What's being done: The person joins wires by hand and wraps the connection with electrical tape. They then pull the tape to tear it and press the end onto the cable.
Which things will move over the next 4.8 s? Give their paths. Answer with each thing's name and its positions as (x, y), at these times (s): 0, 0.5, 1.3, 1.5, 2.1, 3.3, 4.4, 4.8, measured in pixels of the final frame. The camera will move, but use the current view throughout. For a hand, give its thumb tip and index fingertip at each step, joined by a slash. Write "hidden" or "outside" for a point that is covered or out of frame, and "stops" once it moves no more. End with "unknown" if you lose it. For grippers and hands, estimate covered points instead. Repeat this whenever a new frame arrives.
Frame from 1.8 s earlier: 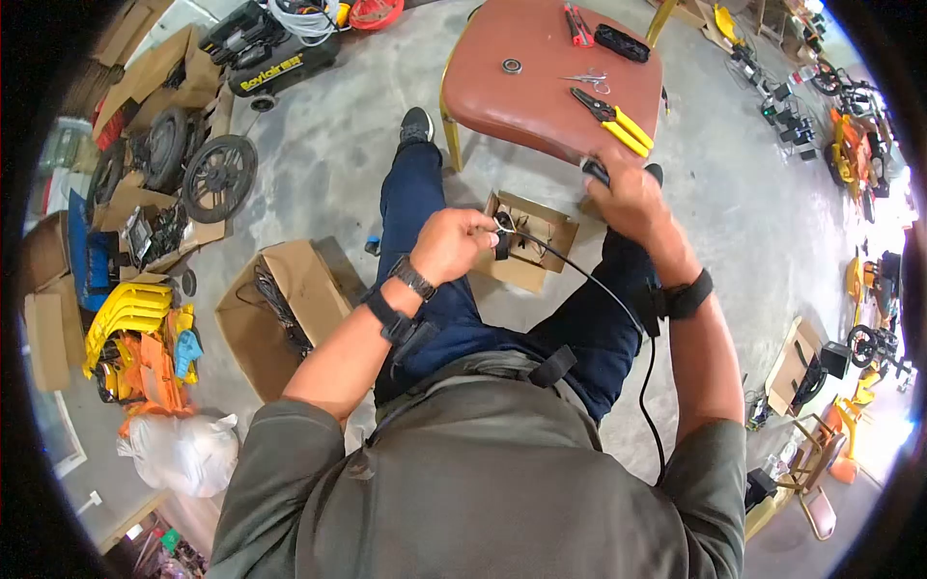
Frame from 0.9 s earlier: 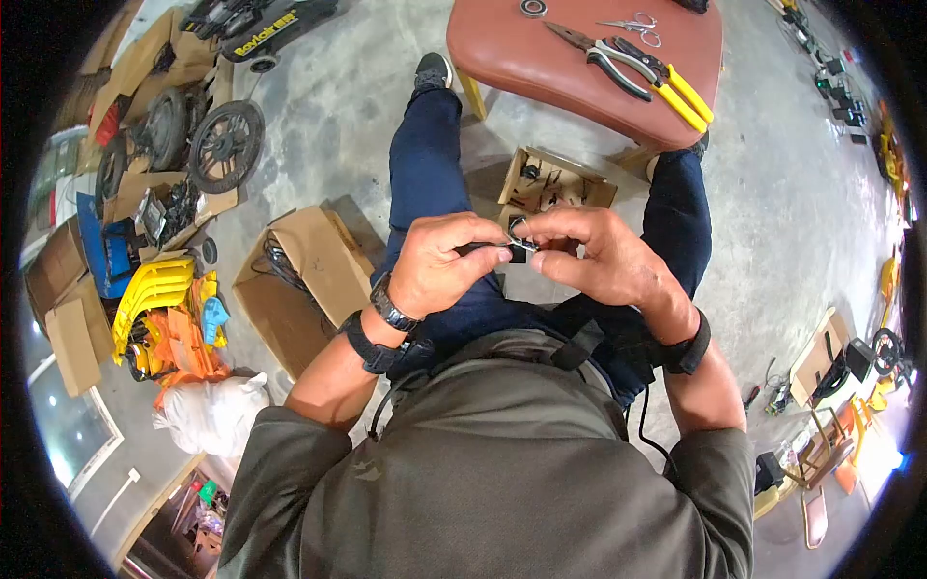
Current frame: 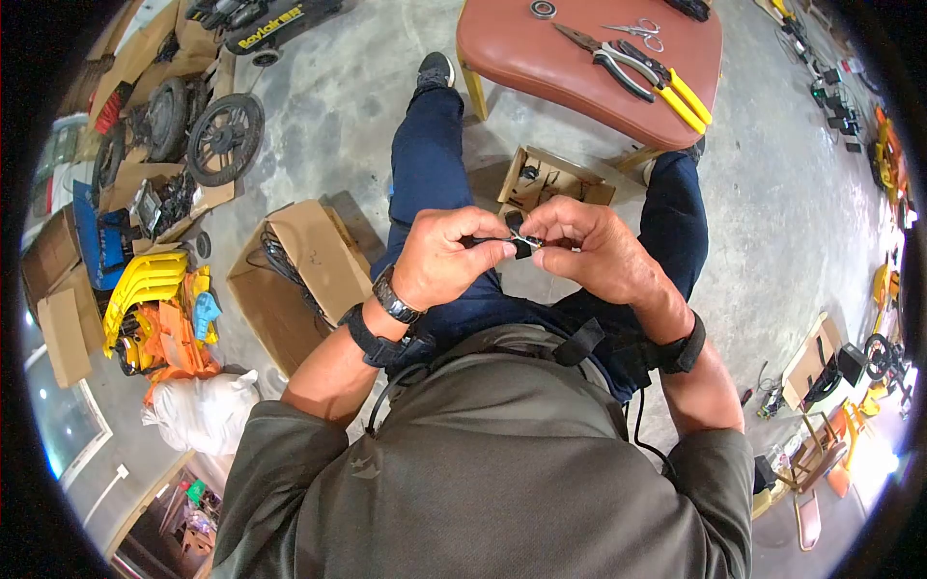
black cable with spliced wires: (526, 240) (529, 237) (528, 237) (527, 238) (531, 234) (525, 221) (552, 235) (554, 241)
roll of black electrical tape: (520, 243) (518, 238) (516, 237) (520, 243) (523, 247) (529, 234) (540, 253) (535, 270)
left hand: (510, 250)/(503, 239) (508, 247)/(504, 236) (506, 247)/(503, 234) (509, 248)/(510, 229) (516, 244)/(523, 225) (522, 231)/(523, 208) (538, 247)/(540, 226) (554, 251)/(557, 233)
right hand: (537, 260)/(523, 236) (539, 254)/(530, 229) (537, 249)/(533, 235) (539, 251)/(534, 240) (544, 242)/(542, 235) (540, 225)/(537, 207) (566, 245)/(564, 243) (572, 249)/(571, 251)

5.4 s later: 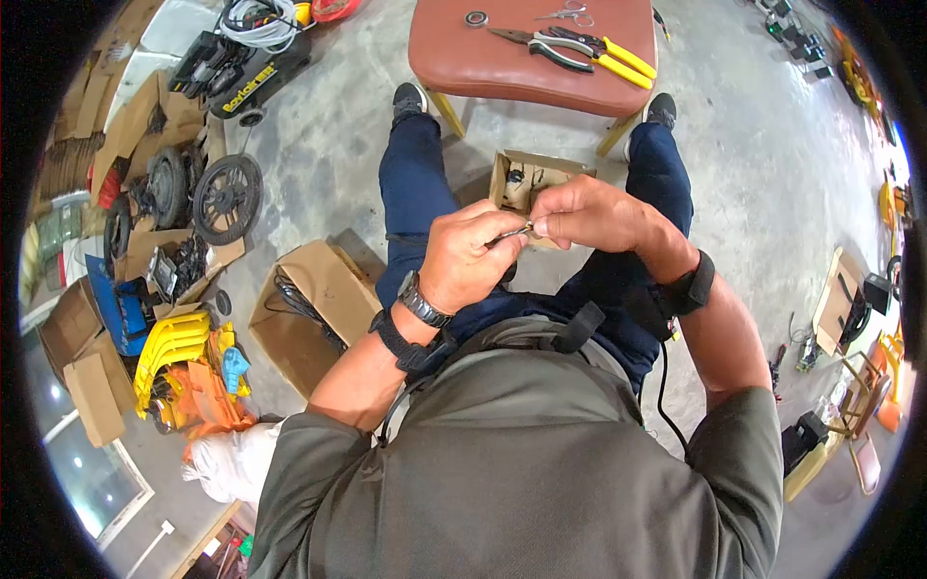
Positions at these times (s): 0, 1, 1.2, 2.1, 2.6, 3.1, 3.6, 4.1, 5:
black cable with spliced wires: (519, 232) (533, 233) (527, 229) (529, 229) (524, 230) (520, 237) (566, 212) (561, 214) (562, 225)
roll of black electrical tape: (508, 271) (519, 269) (522, 259) (509, 266) (506, 267) (505, 269) (505, 245) (517, 261) (521, 269)
left hand: (519, 240)/(522, 227) (525, 238)/(528, 231) (526, 236)/(529, 221) (515, 235)/(517, 205) (515, 237)/(518, 205) (500, 230)/(511, 202) (495, 218)/(517, 187) (496, 224)/(516, 188) (501, 238)/(517, 211)
right hand: (540, 230)/(542, 240) (543, 230)/(546, 236) (546, 228)/(549, 233) (542, 233)/(542, 239) (530, 238)/(549, 246) (530, 240)/(534, 242) (549, 283)/(541, 229) (512, 262)/(503, 253) (515, 272)/(510, 276)

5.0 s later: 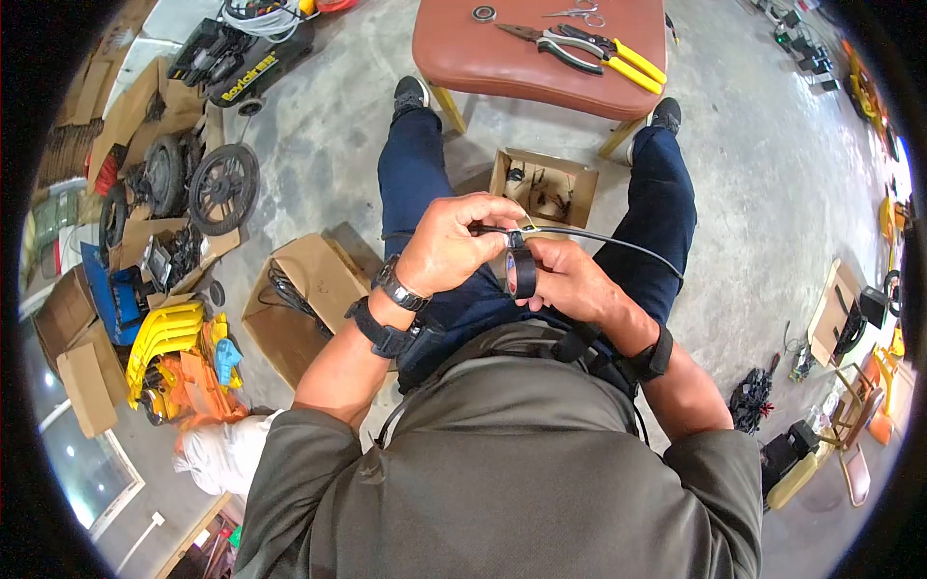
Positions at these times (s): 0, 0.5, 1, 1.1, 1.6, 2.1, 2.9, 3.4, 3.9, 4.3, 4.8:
black cable with spliced wires: (565, 230) (564, 228) (561, 225) (562, 224) (563, 227) (560, 225) (558, 219) (554, 218) (529, 212) (499, 220) (499, 218)
roll of black electrical tape: (521, 274) (519, 268) (516, 269) (515, 268) (514, 252) (512, 239) (508, 216) (496, 206) (490, 194) (484, 195) (484, 189)
left hand: (502, 240)/(519, 214) (504, 236)/(515, 209) (503, 233)/(509, 212) (502, 233)/(510, 212) (498, 242)/(510, 219) (492, 240)/(504, 220) (487, 219)/(489, 213) (491, 210)/(485, 184) (487, 203)/(479, 175) (479, 206)/(471, 177) (479, 209)/(471, 178)
right hand: (515, 276)/(510, 280) (512, 266)/(505, 261) (509, 270)/(503, 264) (510, 271)/(504, 263) (519, 243)/(512, 241) (522, 229)/(517, 224) (513, 203)/(504, 198) (508, 195)/(501, 196) (550, 212)/(545, 193) (511, 216)/(510, 214) (512, 214)/(516, 217)

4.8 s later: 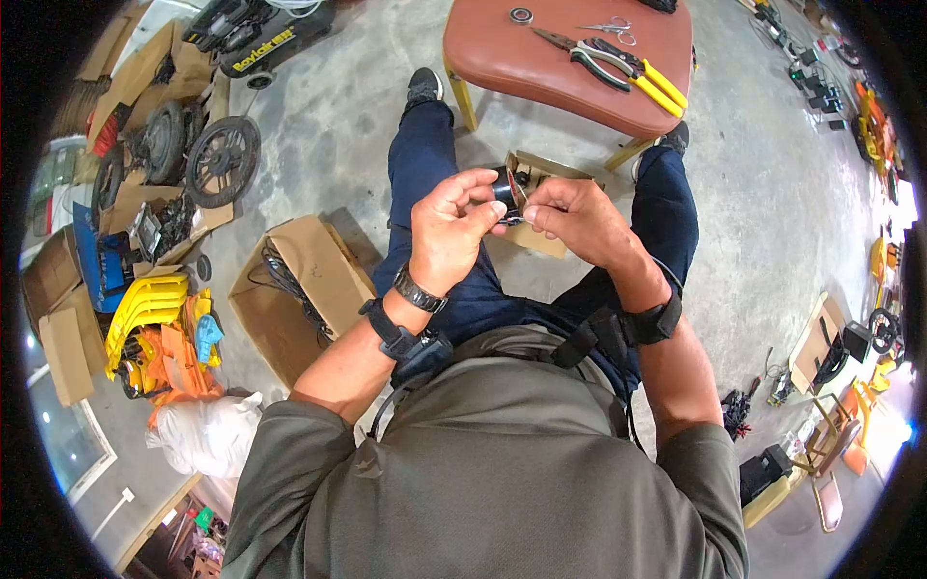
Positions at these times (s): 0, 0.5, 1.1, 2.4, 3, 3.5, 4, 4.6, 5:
black cable with spliced wires: (517, 219) (537, 210) (508, 212) (536, 211) (561, 217) (563, 211) (562, 223) stops
roll of black electrical tape: (505, 188) (510, 187) (501, 176) (499, 200) (516, 247) (515, 239) (515, 268) (514, 277) (517, 265)
left hand: (499, 207)/(493, 175) (502, 210)/(497, 176) (492, 215)/(490, 185) (495, 220)/(492, 221) (496, 212)/(493, 204) (496, 220)/(498, 207) (499, 229)/(504, 217) (500, 227)/(506, 217) (507, 244)/(511, 234)
right hand: (530, 216)/(533, 219) (524, 210)/(525, 208) (508, 192)/(503, 187) (510, 228)/(513, 208) (529, 240)/(532, 257) (515, 246)/(509, 223) (513, 236)/(508, 240) (511, 252)/(506, 255) (506, 247)/(502, 248)

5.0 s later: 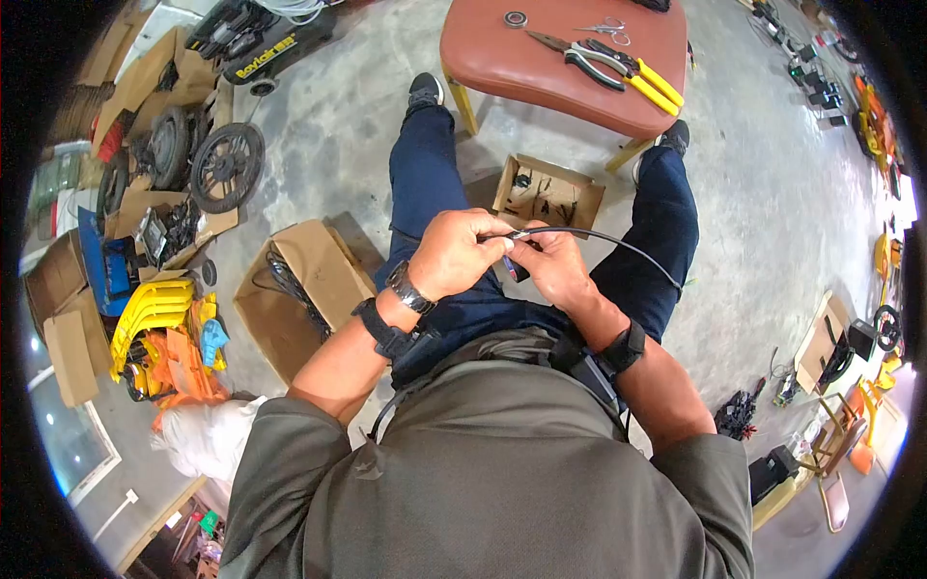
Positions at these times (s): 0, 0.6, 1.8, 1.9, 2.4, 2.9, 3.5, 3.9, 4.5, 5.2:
black cable with spliced wires: (562, 229) (565, 230) (519, 245) (517, 245) (527, 240) (487, 234) (615, 260) (517, 238) (632, 269) (589, 241)
roll of black electrical tape: (516, 266) (525, 263) (508, 256) (504, 225) (514, 194) (487, 208) (474, 228) (481, 240) (477, 234) (488, 243)
left hand: (505, 245)/(509, 235) (513, 245)/(513, 232) (496, 247)/(496, 230) (493, 250)/(491, 231) (499, 251)/(496, 236) (499, 243)/(490, 241) (492, 255)/(491, 243) (491, 246)/(498, 235) (491, 243)/(492, 244) (497, 243)/(507, 228)
right hand: (505, 248)/(501, 249) (517, 247)/(512, 233) (500, 232)/(496, 226) (504, 229)/(498, 217) (515, 214)/(511, 187) (501, 221)/(484, 191) (486, 270)/(473, 253) (537, 271)/(524, 237) (516, 247)/(513, 236) (494, 276)/(494, 247)

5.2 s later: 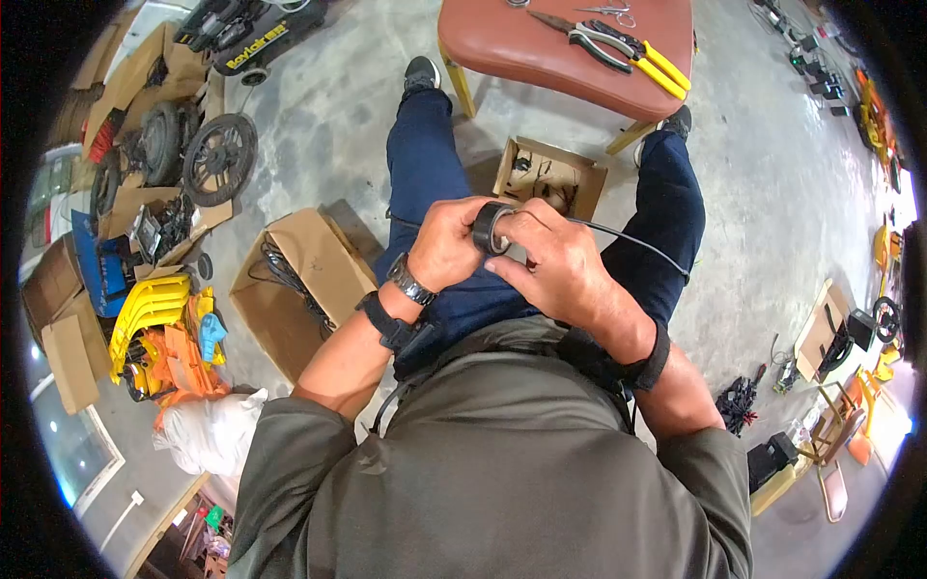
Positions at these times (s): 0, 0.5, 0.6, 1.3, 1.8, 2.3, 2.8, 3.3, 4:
black cable with spliced wires: (597, 226) (492, 228) (487, 227) (547, 231) (558, 227) (567, 227) (570, 231) stops
roll of black electrical tape: (494, 229) (527, 228) (526, 234) (528, 265) (518, 256) (523, 268) (527, 273) (530, 272) (528, 211)
left hand: (502, 228)/(511, 212) (508, 240)/(509, 229) (504, 235)/(506, 225) (505, 241)/(511, 231) (500, 230)/(509, 220) (508, 230)/(513, 231) (507, 245)/(504, 248) (514, 257)/(512, 249) (515, 244)/(506, 232)
right hand: (499, 263)/(500, 232) (533, 261)/(538, 251) (531, 269)/(540, 256) (537, 300)/(546, 281) (528, 280)/(530, 240) (514, 238)/(506, 240) (516, 256)/(514, 259) (529, 253)/(517, 237) (542, 285)/(543, 265)

